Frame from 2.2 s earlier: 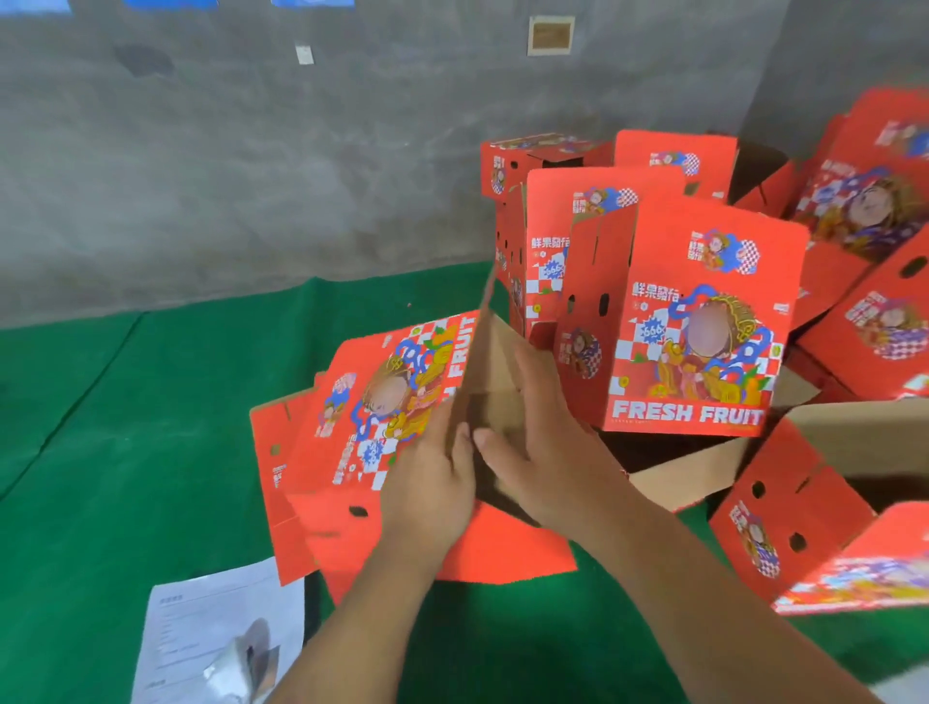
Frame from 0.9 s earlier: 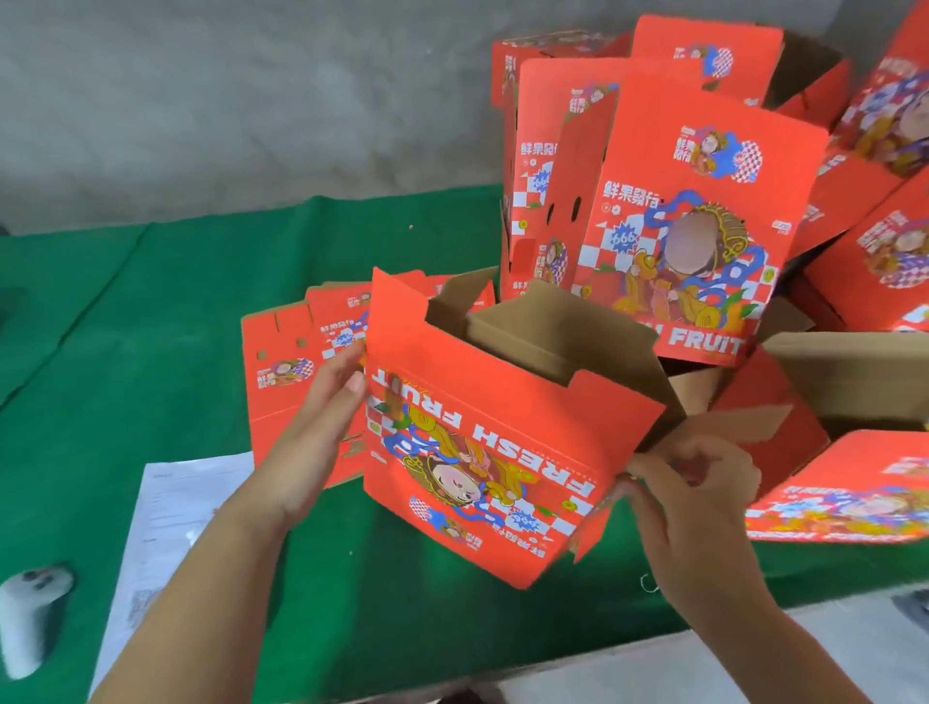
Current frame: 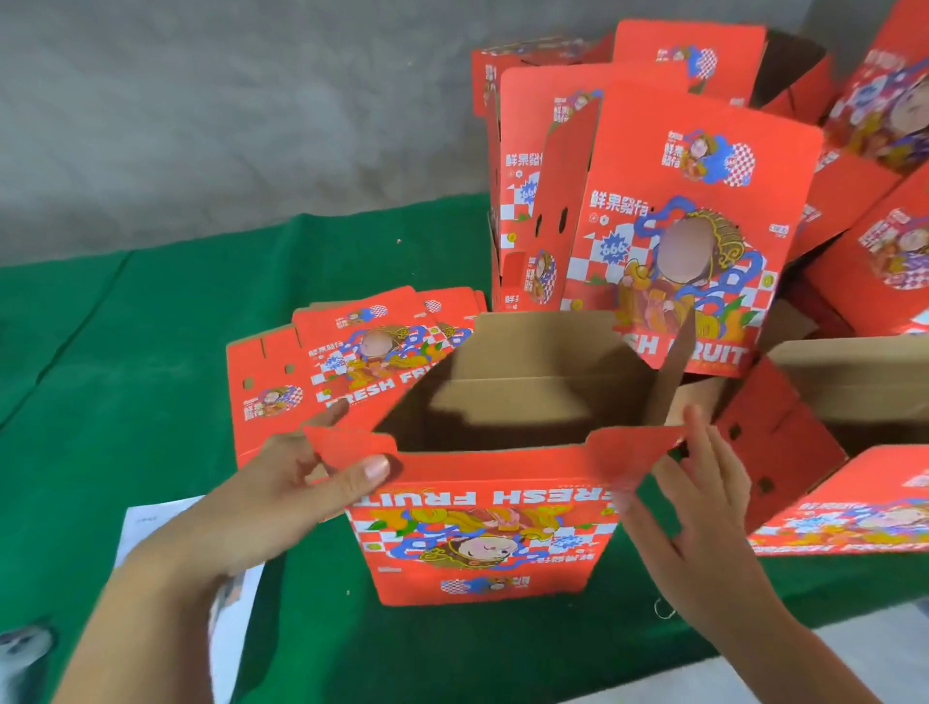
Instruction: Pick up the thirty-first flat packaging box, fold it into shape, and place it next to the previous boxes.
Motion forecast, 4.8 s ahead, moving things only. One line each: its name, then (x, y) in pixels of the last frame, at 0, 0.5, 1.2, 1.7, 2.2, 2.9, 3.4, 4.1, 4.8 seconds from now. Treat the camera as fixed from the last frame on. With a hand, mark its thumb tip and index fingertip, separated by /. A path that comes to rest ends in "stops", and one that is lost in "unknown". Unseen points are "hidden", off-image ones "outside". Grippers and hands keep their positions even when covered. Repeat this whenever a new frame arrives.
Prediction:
red Fresh Fruit packaging box: (501, 464) (494, 457) (473, 461) (500, 469) (483, 448) (491, 467) (484, 479) (490, 506) (481, 427)
left hand: (379, 463)/(404, 443) (356, 406)/(384, 421) (352, 433)/(314, 394) (386, 434)/(383, 399) (414, 400)/(406, 364) (456, 350)/(407, 319) (440, 326)/(465, 331) (424, 426)/(378, 378) (335, 309)/(299, 293)
right hand: (617, 492)/(615, 468) (640, 416)/(621, 459) (597, 458)/(589, 431) (612, 458)/(603, 365) (598, 460)/(569, 373) (601, 469)/(584, 382) (610, 460)/(581, 383) (557, 434)/(589, 375) (666, 298)/(616, 321)

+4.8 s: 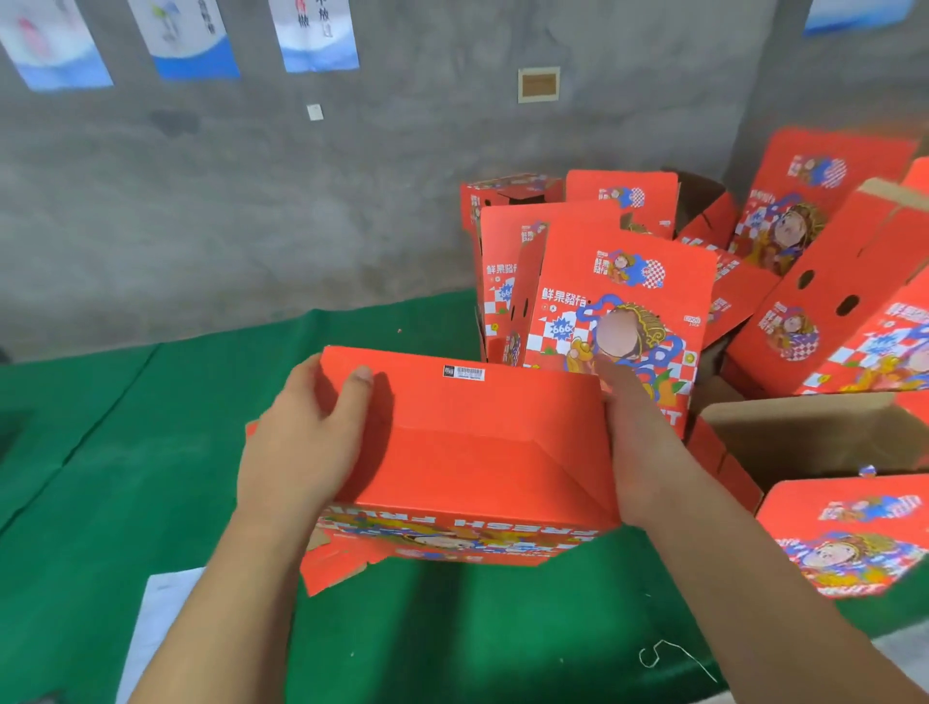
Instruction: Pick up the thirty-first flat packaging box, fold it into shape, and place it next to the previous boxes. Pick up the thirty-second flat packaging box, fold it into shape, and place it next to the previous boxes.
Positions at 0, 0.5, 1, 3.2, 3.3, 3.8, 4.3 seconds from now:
red Fresh Fruit packaging box: (464, 457) (471, 438) (577, 407) hidden hidden hidden hidden
left hand: (363, 368)/(331, 361) (252, 349)/(283, 374) (415, 474)/(443, 484) (478, 482)/(499, 465) (427, 492)/(441, 472) (288, 488)/(275, 499) (258, 469)/(261, 465)
right hand: (594, 359)/(564, 377) (700, 364)/(658, 362) (795, 458)/(795, 398) (477, 508)/(470, 471) (421, 523)/(408, 479) (435, 470)/(454, 450) (443, 436)/(467, 439)

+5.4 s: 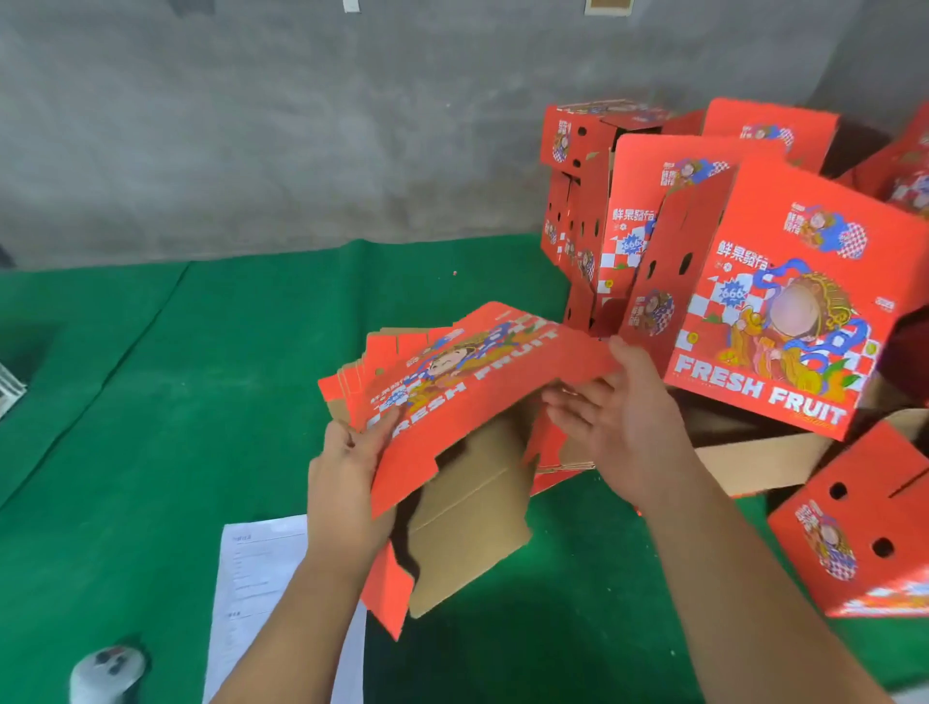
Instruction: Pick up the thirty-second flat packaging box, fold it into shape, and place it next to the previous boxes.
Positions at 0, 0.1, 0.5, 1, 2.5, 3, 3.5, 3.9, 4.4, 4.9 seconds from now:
red Fresh Fruit packaging box: (464, 428) (465, 414) (479, 383) (485, 362) (622, 569) (638, 577) (654, 585) (668, 569) (658, 569) (631, 561)
left hand: (410, 468)/(404, 410) (404, 454)/(407, 389) (421, 368)/(436, 296) (411, 368)/(427, 355) (517, 537)/(477, 477) unknown
right hand: (598, 340)/(570, 353) (571, 327)/(544, 332) (526, 442)/(501, 398) (554, 438)/(545, 416) (841, 392)/(785, 445) unknown

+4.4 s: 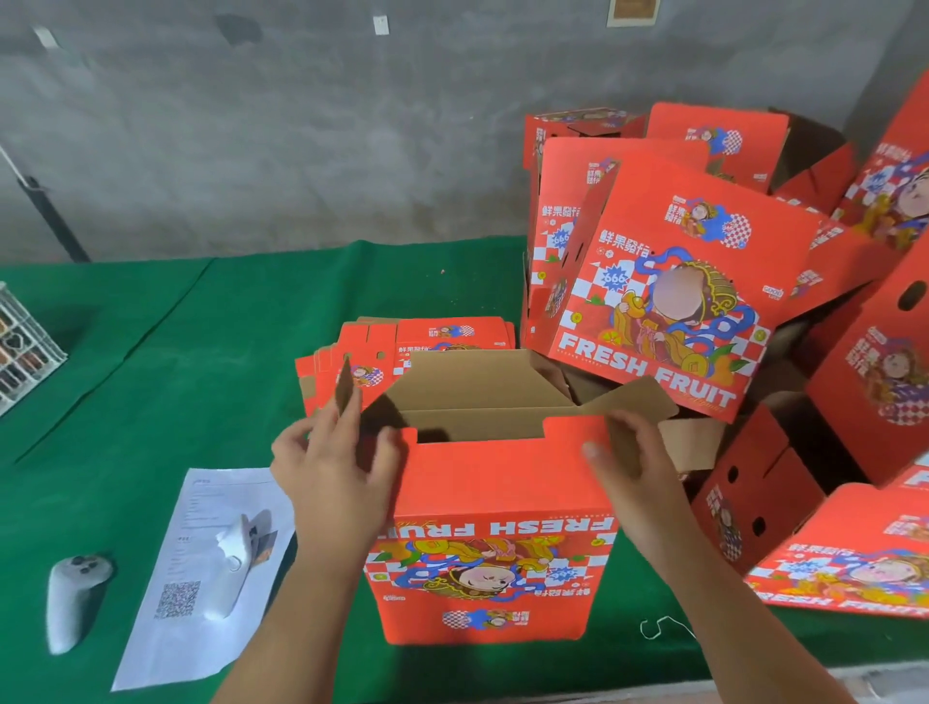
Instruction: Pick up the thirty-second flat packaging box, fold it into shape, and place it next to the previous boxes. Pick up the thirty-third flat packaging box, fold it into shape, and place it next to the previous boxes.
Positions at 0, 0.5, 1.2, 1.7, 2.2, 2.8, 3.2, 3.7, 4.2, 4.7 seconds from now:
red Fresh Fruit packaging box: (491, 508) (477, 508) (492, 521) (497, 530) (465, 460) (416, 376) (431, 338) (464, 269) stops
red Fresh Fruit packaging box: (421, 343) (421, 343) (421, 343) (421, 343) (421, 343) (421, 343) (421, 343) (421, 343) (361, 282) (275, 286)
left hand: (382, 428)/(369, 385) (439, 430)/(426, 408) (457, 464)/(414, 399) (386, 412)/(383, 424) (299, 432)/(271, 364) (321, 401)/(289, 369) (353, 371)/(334, 325) (375, 355)/(362, 343) (335, 418)/(318, 410) (315, 418)/(319, 428)
right hand: (590, 436)/(597, 412) (582, 461)/(563, 395) (509, 473)/(535, 400) (562, 400)/(565, 432) (557, 424)/(539, 415) (458, 422)/(468, 333) (449, 380)/(490, 319) (442, 378)/(455, 363) (480, 426)/(520, 408) (474, 425)/(483, 406)

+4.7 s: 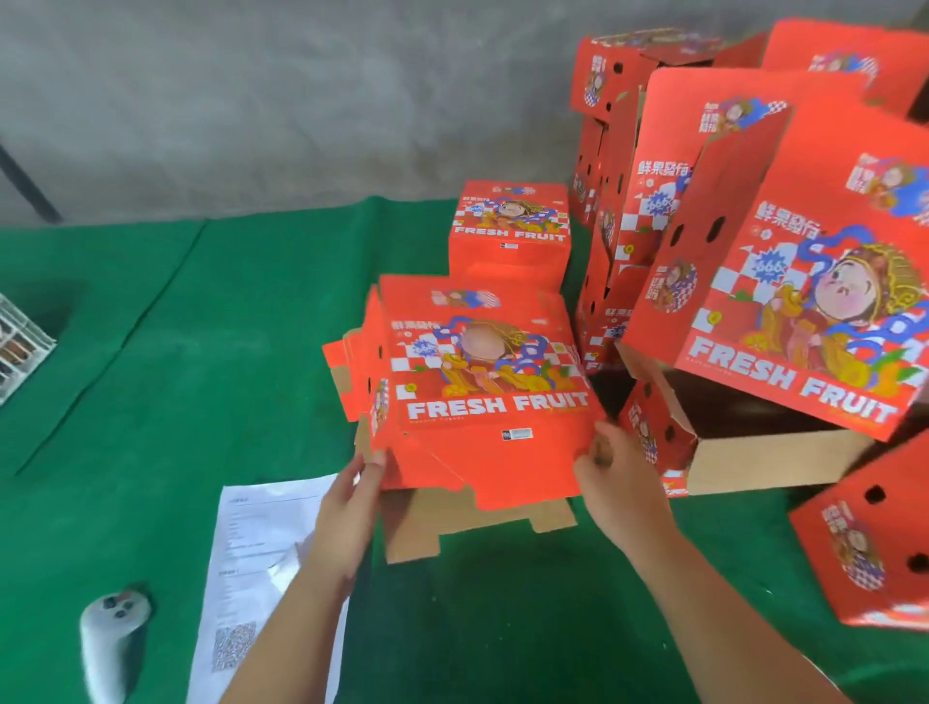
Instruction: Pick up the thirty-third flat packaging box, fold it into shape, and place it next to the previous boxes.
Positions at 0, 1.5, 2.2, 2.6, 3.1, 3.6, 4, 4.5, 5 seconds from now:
red Fresh Fruit packaging box: (479, 399) outside (653, 618) (626, 596) (688, 649) (640, 614) (630, 583) (625, 579) (612, 559)
left hand: (389, 451)/(384, 453) (433, 599)/(427, 594) (322, 472)/(314, 475) (312, 478)/(317, 435) (345, 489)/(325, 449) (435, 506)/(426, 478) (512, 509)/(491, 454) (571, 491)/(537, 417) (561, 408)/(520, 430)
right hand: (581, 451)/(584, 423) (746, 518)/(731, 512) (714, 532)/(688, 451) (704, 531)/(671, 518) (810, 541)/(790, 567) (713, 549)/(741, 473) (721, 536)/(720, 481) (736, 548)/(719, 483) (738, 564)/(721, 505)

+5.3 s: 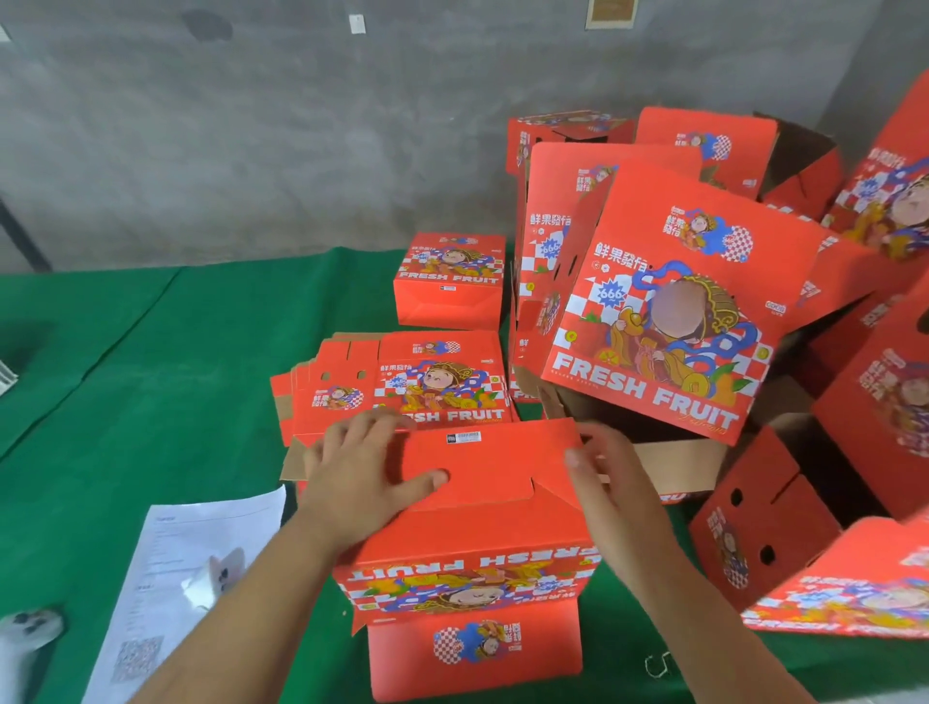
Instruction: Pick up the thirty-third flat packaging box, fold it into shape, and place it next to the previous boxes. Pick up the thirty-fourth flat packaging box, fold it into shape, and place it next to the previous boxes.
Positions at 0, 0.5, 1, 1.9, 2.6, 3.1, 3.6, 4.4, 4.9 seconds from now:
red Fresh Fruit packaging box: (467, 537) (472, 532) (442, 477) (407, 325) (448, 295) stops
red Fresh Fruit packaging box: (409, 385) (409, 385) (409, 385) (409, 385) (409, 385) (352, 339) (295, 346) (137, 378) (393, 500)
left hand: (446, 477)/(416, 431) (388, 433)/(369, 439) (261, 406)/(330, 414) (319, 361)/(324, 354) (355, 390)/(332, 391) (332, 440)/(329, 456) (253, 452)/(272, 455) (274, 436)/(267, 420) (350, 454)/(338, 446)
right hand: (568, 456)/(569, 429) (524, 438)/(568, 407) (546, 387)/(551, 408) (425, 334)/(453, 286) (450, 387)/(483, 367) (483, 428)/(507, 412) (500, 442)/(518, 449) (498, 404)/(500, 383) (566, 398)/(560, 388)

